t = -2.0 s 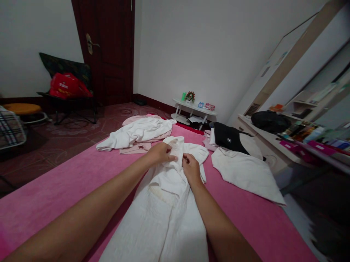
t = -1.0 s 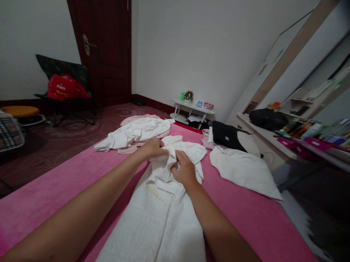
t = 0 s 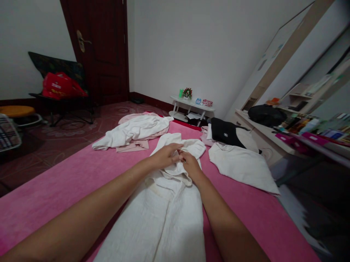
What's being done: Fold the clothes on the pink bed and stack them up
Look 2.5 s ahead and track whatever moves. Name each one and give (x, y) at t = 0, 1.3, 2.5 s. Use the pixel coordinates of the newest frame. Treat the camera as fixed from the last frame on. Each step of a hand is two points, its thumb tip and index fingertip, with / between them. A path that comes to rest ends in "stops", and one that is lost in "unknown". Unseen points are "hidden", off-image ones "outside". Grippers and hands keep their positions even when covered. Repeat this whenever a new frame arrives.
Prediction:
white textured shirt with small emblem: (167, 195) (169, 195) (171, 204)
left hand: (181, 156)/(184, 147) (187, 181)/(191, 166) (152, 195)/(165, 192)
right hand: (180, 158)/(175, 157) (187, 149)/(187, 143) (190, 202)/(183, 195)

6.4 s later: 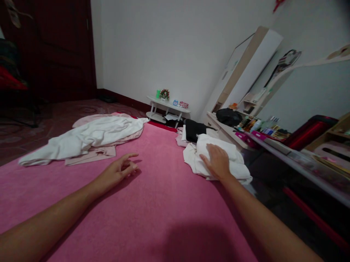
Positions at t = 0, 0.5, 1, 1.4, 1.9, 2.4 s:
white textured shirt with small emblem: (219, 155) (219, 156) (215, 159) (211, 162) (216, 166) (214, 165)
left hand: (137, 165)/(138, 155) (140, 170)/(142, 162) (140, 170)/(144, 166) (141, 171)/(143, 170) (141, 171)/(143, 171) (138, 172)/(142, 171)

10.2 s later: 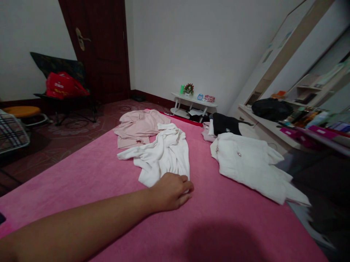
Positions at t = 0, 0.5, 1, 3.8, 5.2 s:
plain white top: (163, 154) (163, 155) (163, 155) (182, 156) (171, 196)
left hand: (190, 196)/(192, 191) (190, 196)/(192, 191) (190, 196)/(190, 192) (171, 146)/(174, 136) (156, 154)/(161, 150)

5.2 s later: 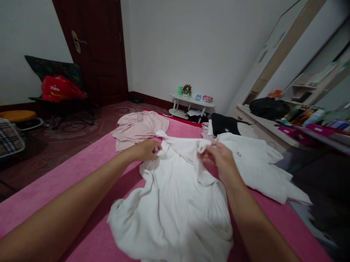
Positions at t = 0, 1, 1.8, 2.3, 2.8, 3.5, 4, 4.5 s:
plain white top: (172, 200) (173, 201) (175, 191) (183, 145) (182, 150) (179, 175) (181, 188) (181, 188)
left hand: (156, 157)/(161, 152) (156, 149)/(156, 141) (133, 130)/(135, 124) (142, 92)/(142, 82) (135, 127)/(138, 125) (122, 186)/(127, 182) (156, 177)/(160, 172) (170, 163)/(171, 152)
right hand: (207, 151)/(210, 148) (195, 168)/(192, 162) (248, 161)/(249, 154) (258, 113)/(262, 109) (246, 165)/(243, 157) (235, 202)/(230, 197) (221, 188)/(218, 189) (202, 172)/(198, 165)

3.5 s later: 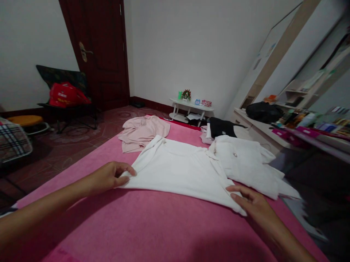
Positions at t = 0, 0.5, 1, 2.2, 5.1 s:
plain white top: (180, 172) (182, 184) (182, 184) (180, 182) (207, 186)
left hand: (131, 181)/(134, 178) (160, 173)/(163, 169) (172, 162)/(173, 152) (161, 145)/(162, 145) (245, 245)/(254, 245)
right hand: (229, 193)/(226, 191) (217, 182)/(215, 184) (201, 170)/(197, 164) (212, 161)/(208, 158) (222, 169)/(221, 167)

